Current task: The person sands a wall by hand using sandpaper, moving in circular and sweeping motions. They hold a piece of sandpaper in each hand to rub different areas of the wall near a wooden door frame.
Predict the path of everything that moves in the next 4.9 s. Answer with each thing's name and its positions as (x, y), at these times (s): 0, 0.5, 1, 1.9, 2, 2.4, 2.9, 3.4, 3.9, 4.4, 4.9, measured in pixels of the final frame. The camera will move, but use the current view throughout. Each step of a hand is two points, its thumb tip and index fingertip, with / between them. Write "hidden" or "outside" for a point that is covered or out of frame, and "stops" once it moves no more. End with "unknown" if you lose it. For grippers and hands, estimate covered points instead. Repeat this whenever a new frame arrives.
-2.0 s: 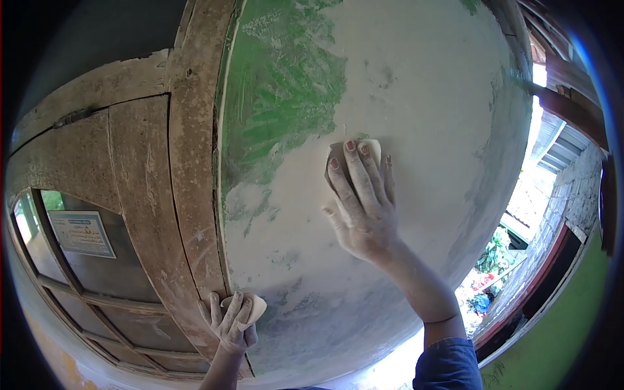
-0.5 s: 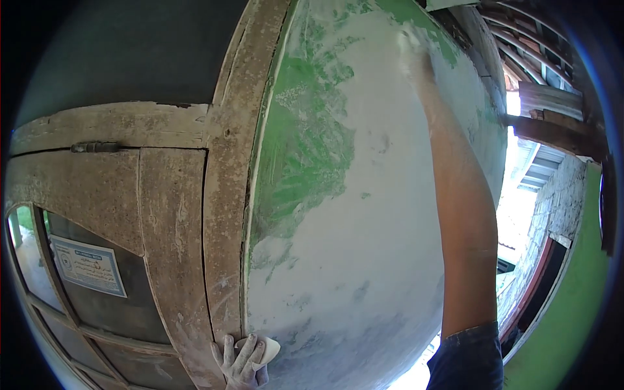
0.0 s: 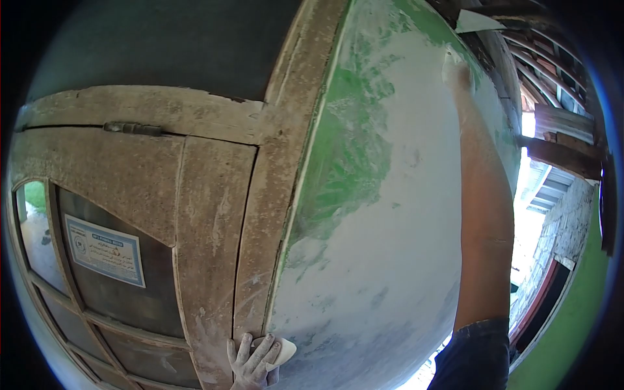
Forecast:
dusty sandpaper sheet: (449, 55) (358, 20) (365, 5) (417, 27) (420, 30) (423, 50) (410, 43) (384, 122) (376, 221) (363, 272) (301, 309)
right hand: (444, 48)/(444, 41) (347, 35)/(336, 16) (354, 14)/outside (413, 26)/(412, 13) (417, 29)/(416, 17) (419, 64)/(413, 43) (408, 53)/(400, 36) (380, 149)/(366, 131) (363, 243)/(358, 220) (348, 288)/(346, 272) (298, 327)/(285, 316)

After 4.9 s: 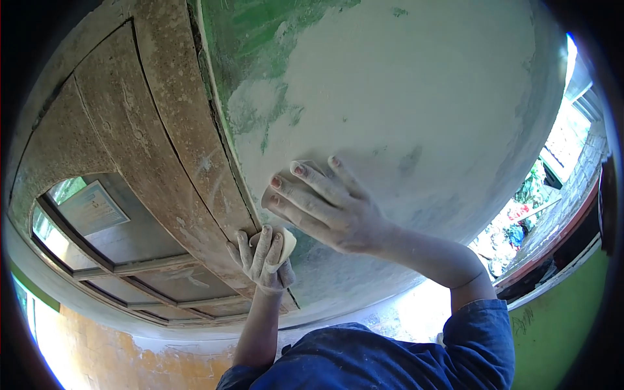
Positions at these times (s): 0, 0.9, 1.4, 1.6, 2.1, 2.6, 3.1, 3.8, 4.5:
dusty sandpaper sheet: (295, 188) (291, 184) (376, 137) (446, 105) (342, 153) (431, 146) (372, 125) (438, 24) (312, 129)
right hand: (300, 213)/(269, 204) (303, 204)/(280, 195) (378, 150)/(356, 139) (429, 126)/(435, 99) (370, 157)/(343, 146) (414, 160)/(420, 134) (367, 152)/(348, 139) (407, 63)/(405, 25) (321, 162)/(289, 145)

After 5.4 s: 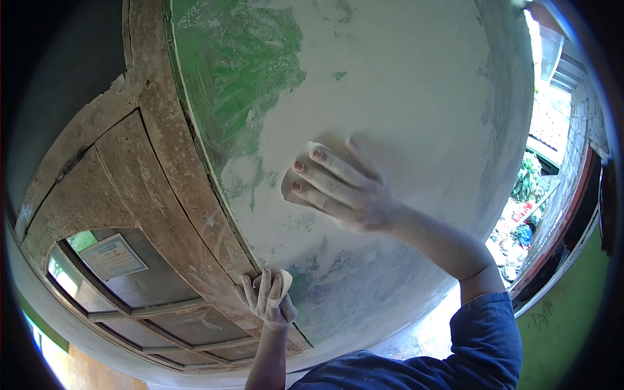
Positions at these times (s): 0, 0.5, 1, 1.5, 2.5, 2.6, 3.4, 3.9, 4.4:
dusty sandpaper sheet: (308, 176) (284, 170) (365, 178) (386, 220) (398, 218) (409, 216) (443, 185) (433, 169) (410, 159)
right hand: (314, 196)/(290, 187) (294, 190)/(264, 183) (356, 204)/(353, 183) (363, 244)/(371, 225) (419, 226)/(413, 208) (428, 222)/(422, 205) (434, 186)/(445, 174) (432, 171)/(437, 157) (403, 169)/(404, 157)

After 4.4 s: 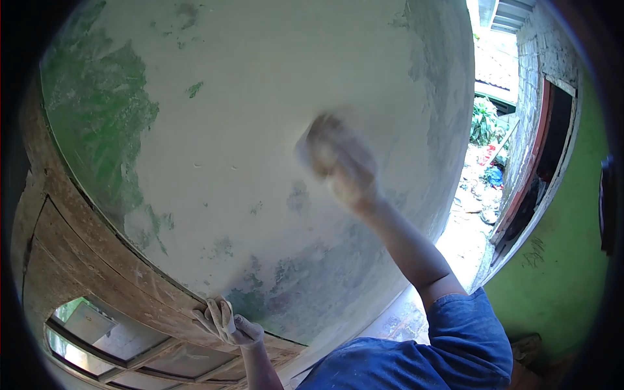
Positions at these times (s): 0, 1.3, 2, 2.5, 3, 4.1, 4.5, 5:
dusty sandpaper sheet: (320, 146) (377, 158) (320, 189) (328, 227) (310, 241) (223, 232) (214, 112) (286, 22)
right hand: (316, 159)/(311, 147) (375, 171)/(381, 153) (309, 204)/(304, 188) (328, 229)/(317, 223) (314, 245)/(298, 243) (233, 228)/(200, 229) (225, 141)/(194, 127) (284, 38)/(272, 23)

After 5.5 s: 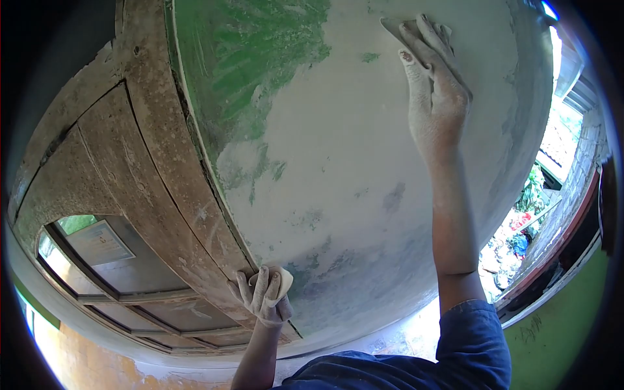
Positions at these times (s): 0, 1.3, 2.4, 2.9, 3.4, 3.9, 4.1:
dusty sandpaper sheet: (409, 36) (381, 178) (467, 73) (490, 47) (483, 7) outside (399, 13)
right hand: (392, 65)/(386, 35) (366, 189)/(365, 175) (461, 85)/(459, 76) (487, 59)/(483, 47) (478, 22)/(470, 1) outside (423, 14)/outside

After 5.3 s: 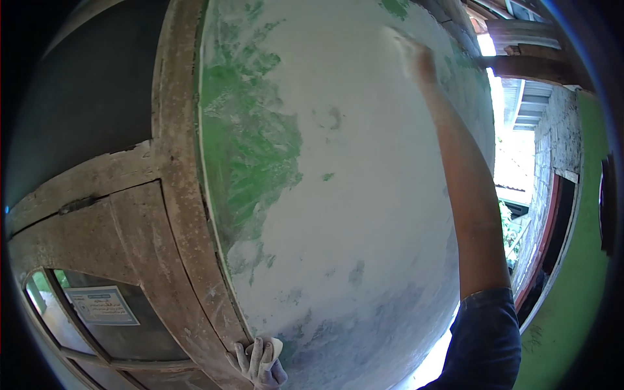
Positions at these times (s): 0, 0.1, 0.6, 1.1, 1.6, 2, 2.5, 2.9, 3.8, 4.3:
dusty sandpaper sheet: (400, 41) (410, 41) (366, 2) outside outside outside outside outside (294, 28) (317, 151)
right hand: (394, 41)/(390, 36) (406, 35)/(409, 35) (352, 5)/outside (289, 4)/(285, 2) outside outside outside outside (307, 34)/(303, 21) (324, 171)/(312, 154)

